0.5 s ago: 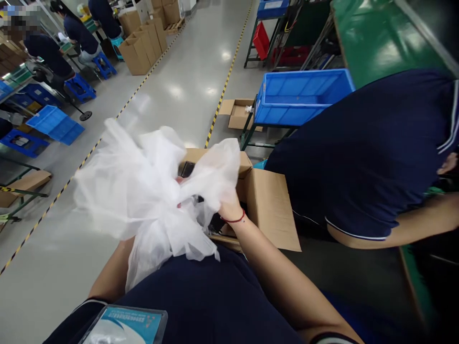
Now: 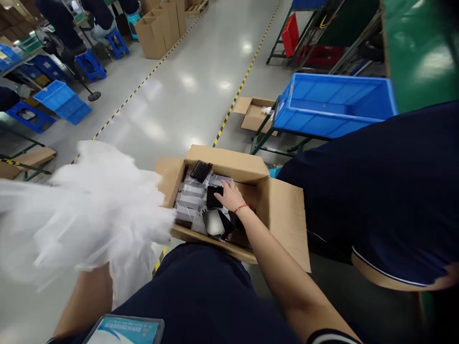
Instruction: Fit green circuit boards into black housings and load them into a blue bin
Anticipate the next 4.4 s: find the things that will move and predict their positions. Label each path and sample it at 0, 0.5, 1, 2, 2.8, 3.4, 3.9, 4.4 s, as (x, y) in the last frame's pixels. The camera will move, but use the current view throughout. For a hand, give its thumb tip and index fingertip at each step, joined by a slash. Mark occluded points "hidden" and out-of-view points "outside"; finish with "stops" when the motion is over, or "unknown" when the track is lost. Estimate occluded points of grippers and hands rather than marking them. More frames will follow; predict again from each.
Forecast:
large open cardboard box: (228, 204) (228, 204) (208, 198) (123, 280) outside outside outside outside
bunch of white foam wrappers: (157, 205) (148, 207) (142, 209) (98, 268) outside outside outside hidden
black plastic housing: (214, 197) (218, 196) outside stops
right hand: (211, 195)/(212, 183) (225, 206)/(226, 199) (226, 249)/(235, 246) (120, 341)/(130, 342) outside outside outside unknown

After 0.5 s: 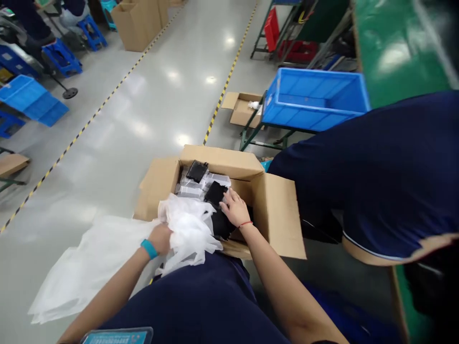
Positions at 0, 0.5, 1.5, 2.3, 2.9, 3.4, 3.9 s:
large open cardboard box: (221, 201) (206, 197) (126, 291) outside outside outside hidden
bunch of white foam wrappers: (146, 215) (139, 216) (95, 284) outside outside outside hidden
right hand: (224, 204)/(224, 197) (228, 247)/(236, 243) outside outside outside outside unknown

